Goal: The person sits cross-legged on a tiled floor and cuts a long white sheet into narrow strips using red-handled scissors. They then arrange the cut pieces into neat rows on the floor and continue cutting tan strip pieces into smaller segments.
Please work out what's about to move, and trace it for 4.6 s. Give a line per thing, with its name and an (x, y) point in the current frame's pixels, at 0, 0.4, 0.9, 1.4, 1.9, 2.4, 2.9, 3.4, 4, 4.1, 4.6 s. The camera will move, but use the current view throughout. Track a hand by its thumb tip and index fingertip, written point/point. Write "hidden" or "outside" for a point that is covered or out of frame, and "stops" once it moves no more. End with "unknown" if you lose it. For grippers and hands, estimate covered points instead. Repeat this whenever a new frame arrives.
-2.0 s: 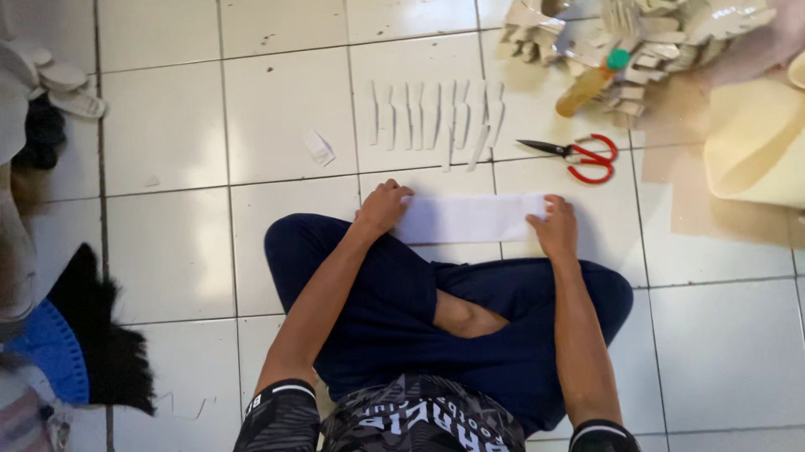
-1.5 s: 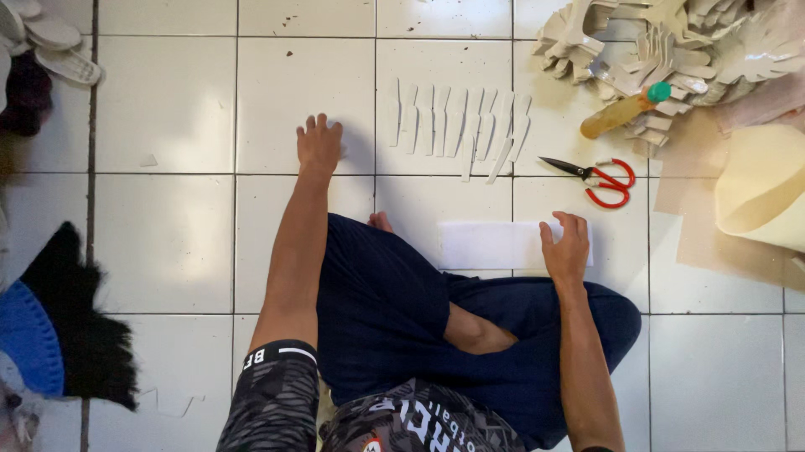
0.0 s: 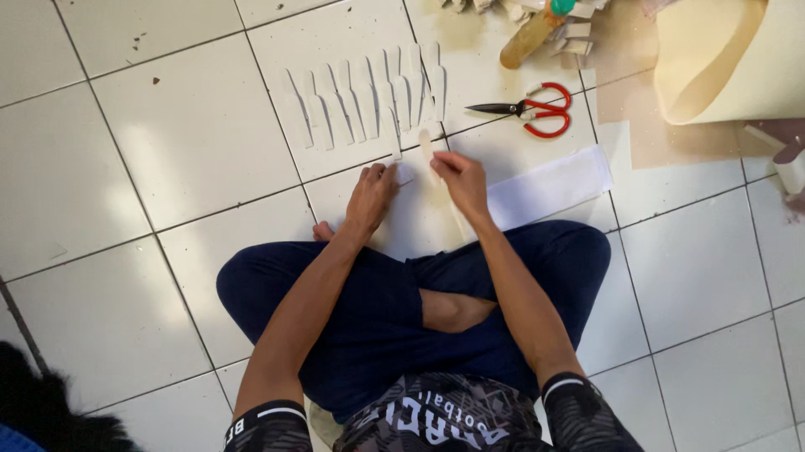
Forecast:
tan tapered strip piece: (429, 154) (413, 193) (412, 193) (413, 192) (416, 192) stops
tan tapered strip piece: (392, 133) (392, 133) (392, 133) (392, 133) (395, 129) (421, 153) (406, 194) (406, 194) (407, 194) (408, 195) (415, 199)
right hand: (432, 164)/(435, 156) (417, 196)/(420, 191) (413, 194)/(416, 190) (414, 194)/(416, 191) (384, 143)/(399, 131) (423, 162)/(427, 156) (412, 197)/(413, 191) (413, 198)/(414, 193) (413, 199)/(415, 194) (413, 200)/(414, 195) (424, 94)/(446, 77)

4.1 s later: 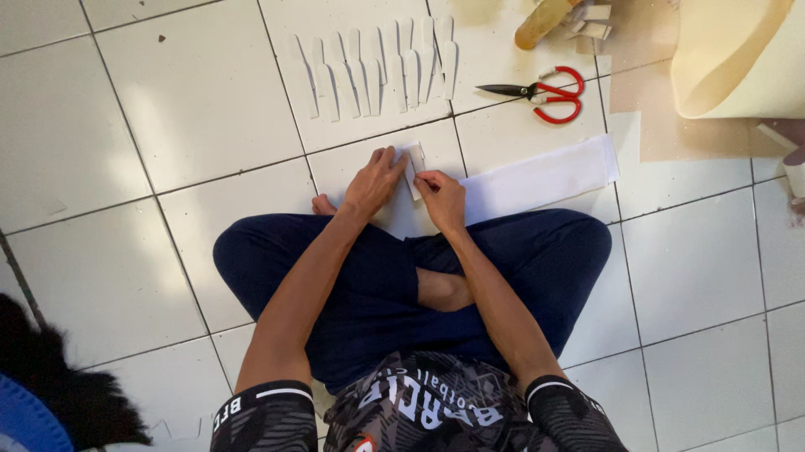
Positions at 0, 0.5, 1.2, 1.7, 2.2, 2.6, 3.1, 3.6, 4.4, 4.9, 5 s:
long white sheet: (538, 180) (538, 180) (538, 180) (538, 180) (538, 180) (538, 180) (538, 180) (538, 180) (538, 180) (490, 179) (455, 182)
small white patch: (407, 153) (415, 152) (405, 147) (395, 146) (408, 143) (406, 145) (407, 145) (412, 155) (420, 164) (210, 163) (191, 165)
tan tapered strip piece: (421, 166) (421, 166) (423, 161) (428, 156) (433, 153) (433, 153) (433, 153) (434, 161) (435, 181) (257, 169) (212, 166)
tan tapered strip piece: (411, 175) (419, 180) (415, 159) (419, 157) (422, 156) (422, 156) (422, 156) (425, 168) (425, 186) (251, 178) (207, 175)
tan tapered strip piece: (449, 70) (449, 67) (430, 155) (415, 157) (413, 169) (412, 169) (412, 169) (416, 180) (414, 191) (241, 186) (200, 184)
left hand: (391, 174)/(404, 151) (398, 174)/(411, 149) (388, 150)/(391, 135) (385, 160)/(388, 143) (390, 175)/(399, 154) (391, 172)/(400, 155) (391, 170)/(395, 160) (402, 178)/(411, 159) (416, 164)/(413, 152) (279, 132)/(229, 100) (350, 149)/(326, 122)
right hand: (416, 180)/(418, 175) (434, 71)/(458, 55) (436, 161)/(439, 157) (422, 164)/(424, 158) (418, 171)/(420, 167) (418, 170)/(420, 167) (419, 168)/(421, 166) (425, 160)/(431, 165) (446, 130)/(478, 102) (407, 194)/(445, 154) (395, 187)/(428, 153)

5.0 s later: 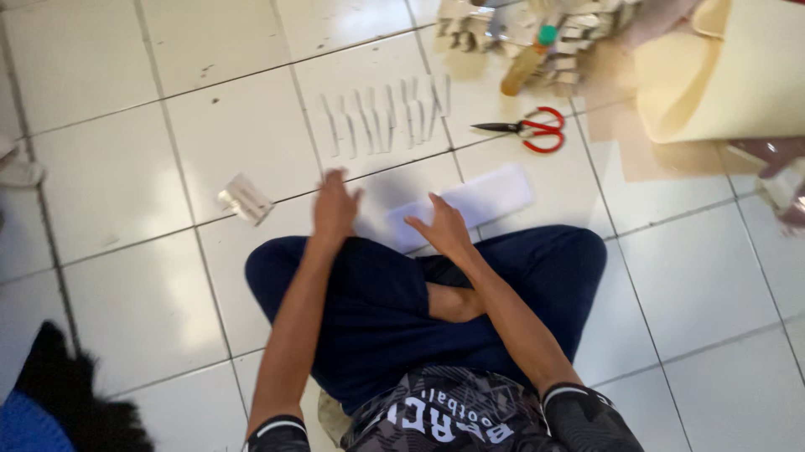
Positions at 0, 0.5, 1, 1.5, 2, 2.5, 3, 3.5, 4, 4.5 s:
red-handled scissors: (523, 128) (522, 137) (507, 201) (448, 290) (452, 283) (452, 284) (453, 281) (448, 290) (452, 282) (448, 292)
long white sheet: (459, 208) (451, 206) (371, 131) (357, 108) (398, 141) (401, 145) (402, 147) (405, 145) (423, 159) (406, 154)
left hand: (364, 188)/(343, 165) (400, 221)/(398, 207) (374, 199)/(369, 183) (389, 194)/(375, 159) (414, 224)/(388, 168) (415, 229)/(389, 172) (421, 231)/(393, 175) (402, 223)/(387, 180) (424, 245)/(407, 196) (404, 221)/(394, 179)
right hand: (406, 219)/(434, 189) (528, 142)/(527, 107) (546, 180)/(463, 199) (438, 293)/(430, 288) (437, 291)/(429, 266) (439, 293)/(431, 272) (436, 288)/(442, 291) (438, 295)/(426, 287) (441, 286)/(432, 292) (441, 301)/(424, 282)

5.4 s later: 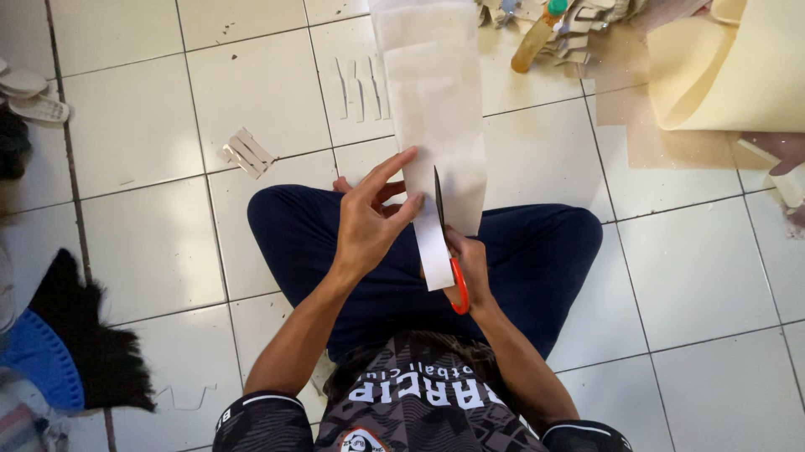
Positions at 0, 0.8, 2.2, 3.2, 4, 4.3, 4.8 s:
red-handled scissors: (447, 241) (448, 242) (451, 233) (477, 221) (504, 224) (458, 239) (453, 223)
long white sheet: (434, 132) (442, 163) (451, 196) (509, 148) (469, 119) (408, 55) (425, 72)
narrow white strip: hidden hidden hidden (443, 260) (407, 224) stops
left hand: (423, 200)/(413, 150) (426, 198)/(418, 150) (428, 177)/(418, 127) (441, 196)/(446, 163) (444, 192)/(447, 175) (416, 147)/(408, 115) (434, 165)/(425, 130)
right hand: (441, 233)/(427, 239) (428, 254)/(432, 237) (431, 241)/(432, 229) (462, 215)/(454, 217) (539, 221)/(477, 204) (449, 239)/(438, 228) (438, 228)/(432, 207)

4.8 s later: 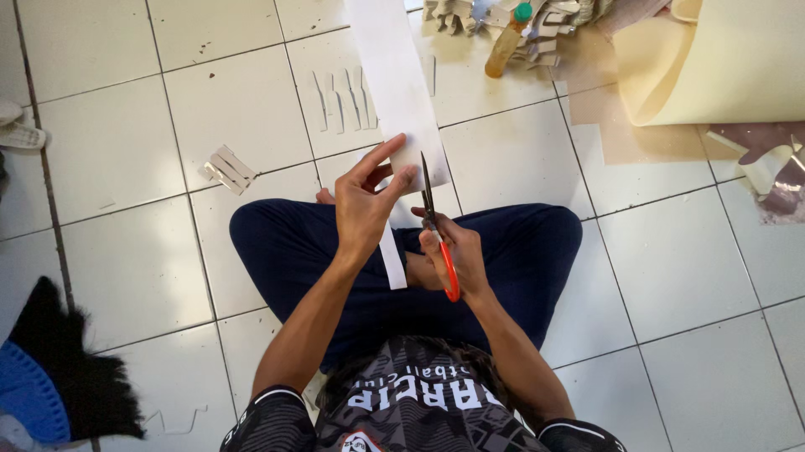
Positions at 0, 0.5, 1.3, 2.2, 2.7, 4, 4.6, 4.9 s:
red-handled scissors: (435, 227) (439, 233) (435, 241) (445, 232) (441, 235) (450, 226) (457, 221) (461, 223)
long white sheet: (398, 82) (403, 86) (418, 102) (422, 127) (417, 145) (440, 198) (450, 216) (454, 217)
left hand: (413, 171)/(402, 138) (414, 174)/(403, 137) (407, 176)/(407, 146) (423, 197)/(419, 152) (419, 177)/(412, 132) (428, 181)/(424, 139) (441, 193)/(439, 148) (446, 199)/(443, 157)
right hand: (420, 233)/(414, 213) (419, 235)/(426, 238) (426, 244)/(418, 239) (423, 241)/(422, 217) (430, 238)/(428, 225) (429, 229)/(430, 206) (437, 227)/(438, 204) (440, 226)/(442, 199)

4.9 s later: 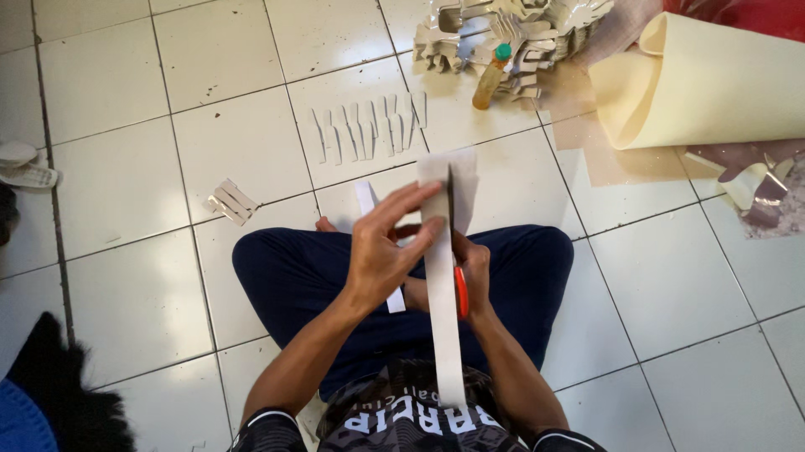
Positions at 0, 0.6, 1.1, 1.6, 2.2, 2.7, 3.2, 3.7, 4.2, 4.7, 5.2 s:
red-handled scissors: (455, 245) (463, 264) (453, 259) (427, 237) (559, 170) (495, 190) (479, 188) stops
long white sheet: (448, 239) (463, 227) (398, 247) (406, 254) (368, 209) (378, 199) (364, 199) (363, 205) (354, 201) stops
narrow white strip: (381, 246) (381, 246) (381, 246) (381, 246) (536, 151) (585, 170) stops
narrow white strip: hidden (441, 295) (381, 255) (386, 267) (554, 151) (594, 174) stops
tan tapered strip piece: (407, 127) (407, 127) (407, 127) (407, 127) (407, 127) (407, 127) (407, 127) (421, 130) (432, 188) (421, 195) (421, 194)
left hand: (439, 221)/(435, 182) (444, 229)/(422, 208) (339, 204)/(340, 196) (358, 214)/(367, 215) (321, 190)/(332, 179) (409, 210)/(400, 200) (399, 212)/(395, 184) (409, 205)/(407, 187) stops
right hand: (435, 249)/(436, 223) (443, 256)/(434, 257) (429, 273)/(441, 246) (411, 250)/(425, 246) (528, 179)/(552, 176) (485, 202)/(500, 186) (428, 154)/(438, 155) (423, 138)/(434, 143) (435, 204)/(438, 204) (424, 209)/(427, 209) (424, 210)/(428, 211)

